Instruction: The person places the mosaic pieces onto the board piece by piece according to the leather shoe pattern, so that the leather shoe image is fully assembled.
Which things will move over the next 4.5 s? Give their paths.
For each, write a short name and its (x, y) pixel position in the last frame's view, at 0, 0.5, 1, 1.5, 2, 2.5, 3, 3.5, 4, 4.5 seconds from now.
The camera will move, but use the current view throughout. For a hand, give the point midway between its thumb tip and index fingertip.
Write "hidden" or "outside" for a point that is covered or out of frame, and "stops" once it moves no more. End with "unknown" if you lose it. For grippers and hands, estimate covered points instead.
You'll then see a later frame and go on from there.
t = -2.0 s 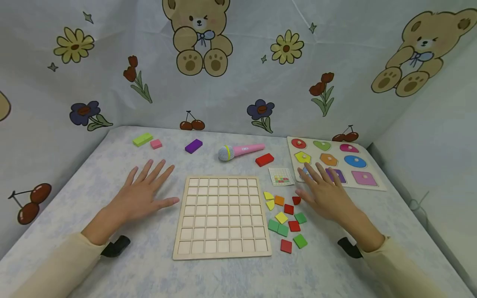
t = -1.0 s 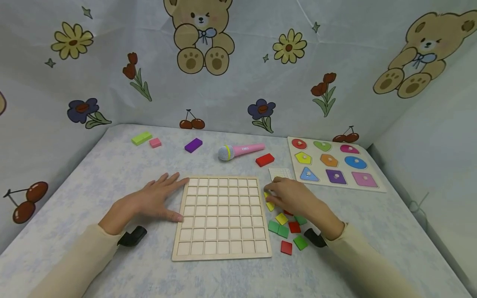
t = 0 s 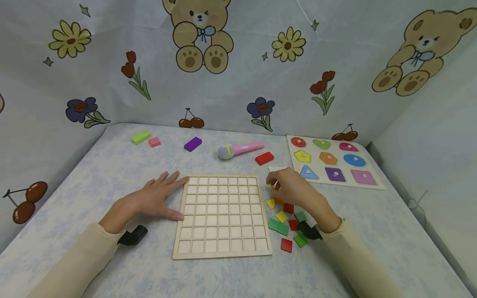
yellow quarter-circle tile: (274, 186) (256, 190) (223, 196) (201, 208) stops
right hand: (270, 191) (258, 189) (227, 196) (204, 206) (205, 209) (207, 208) (240, 199) (272, 206) stops

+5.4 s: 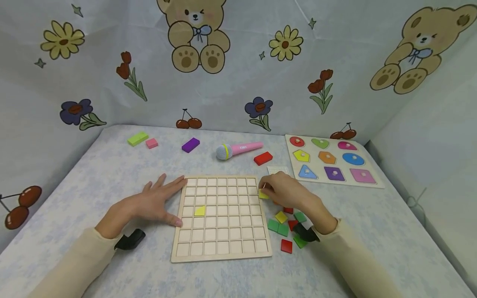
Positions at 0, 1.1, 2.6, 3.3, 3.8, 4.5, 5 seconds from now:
yellow quarter-circle tile: (263, 195) (221, 209) stops
yellow square tile: (281, 217) (281, 217) (281, 217) (281, 217) (281, 218) (282, 216) (269, 211)
right hand: (263, 193) (224, 207) (226, 211) (280, 217) (286, 219) (288, 217) (276, 211)

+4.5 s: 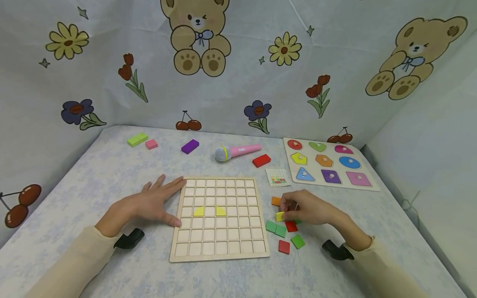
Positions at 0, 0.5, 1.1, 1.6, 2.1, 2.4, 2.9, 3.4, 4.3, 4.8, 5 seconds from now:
yellow square tile: (280, 216) (268, 212) (226, 214) (210, 221) stops
orange square tile: (276, 201) (276, 201) (276, 201) (276, 201) (276, 201) (276, 201) (276, 201) (276, 201) (277, 201) (270, 198) (265, 198)
right hand: (286, 218) (274, 211) (231, 212) (215, 218) (215, 222) (215, 223) (222, 222) (246, 208) (280, 203) (274, 199) (267, 200)

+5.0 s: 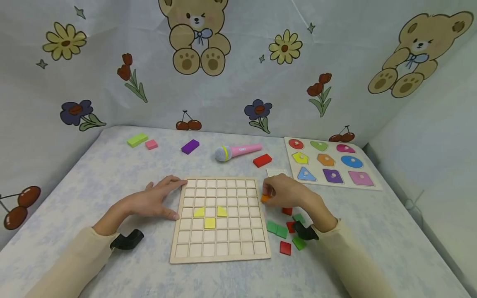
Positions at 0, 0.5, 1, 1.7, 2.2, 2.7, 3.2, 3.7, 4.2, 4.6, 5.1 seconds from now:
orange square tile: (265, 199) (233, 204) (205, 218) (198, 223) stops
green square tile: (272, 227) (272, 227) (272, 227) (272, 227) (272, 227) (272, 227) (272, 227) (272, 227) (273, 227) (272, 227) (264, 222)
right hand: (268, 200) (235, 208) (209, 220) (201, 227) (202, 229) (207, 229) (236, 222) (268, 225) (274, 232) (273, 231) (264, 226)

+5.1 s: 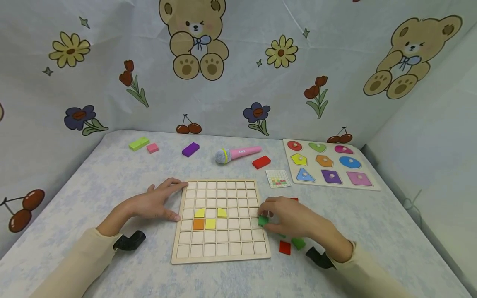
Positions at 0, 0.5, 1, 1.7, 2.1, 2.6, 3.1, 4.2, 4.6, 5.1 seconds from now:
green square tile: (263, 221) (227, 224) (201, 237) (197, 238) stops
red square tile: (286, 210) (286, 210) (286, 210) (286, 210) (286, 210) (286, 210) (286, 210) (286, 210) (286, 210) (277, 207)
right hand: (263, 225) (229, 230) (204, 242) (200, 244) (199, 243) (204, 242) (207, 243) (289, 209) (290, 212) (280, 206)

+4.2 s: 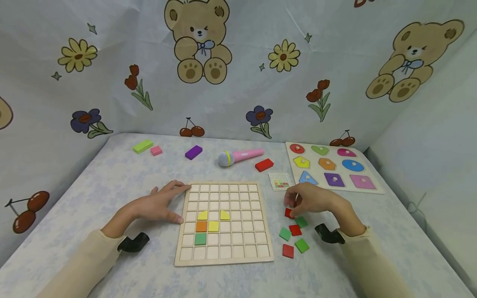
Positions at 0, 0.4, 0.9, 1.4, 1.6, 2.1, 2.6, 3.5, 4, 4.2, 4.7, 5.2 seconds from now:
red square tile: (289, 213) (289, 212) (279, 210) (249, 223) (235, 226) (215, 235) (214, 238) stops
red square tile: (295, 230) (295, 230) (295, 230) (295, 230) (295, 230) (295, 230) (295, 230) (295, 230) (295, 230) (295, 230) (296, 228) (270, 225)
right hand: (291, 212) (293, 215) (283, 208) (253, 222) (239, 224) (220, 230) (219, 235) (250, 233) (283, 230) (290, 231) (295, 232) (272, 229)

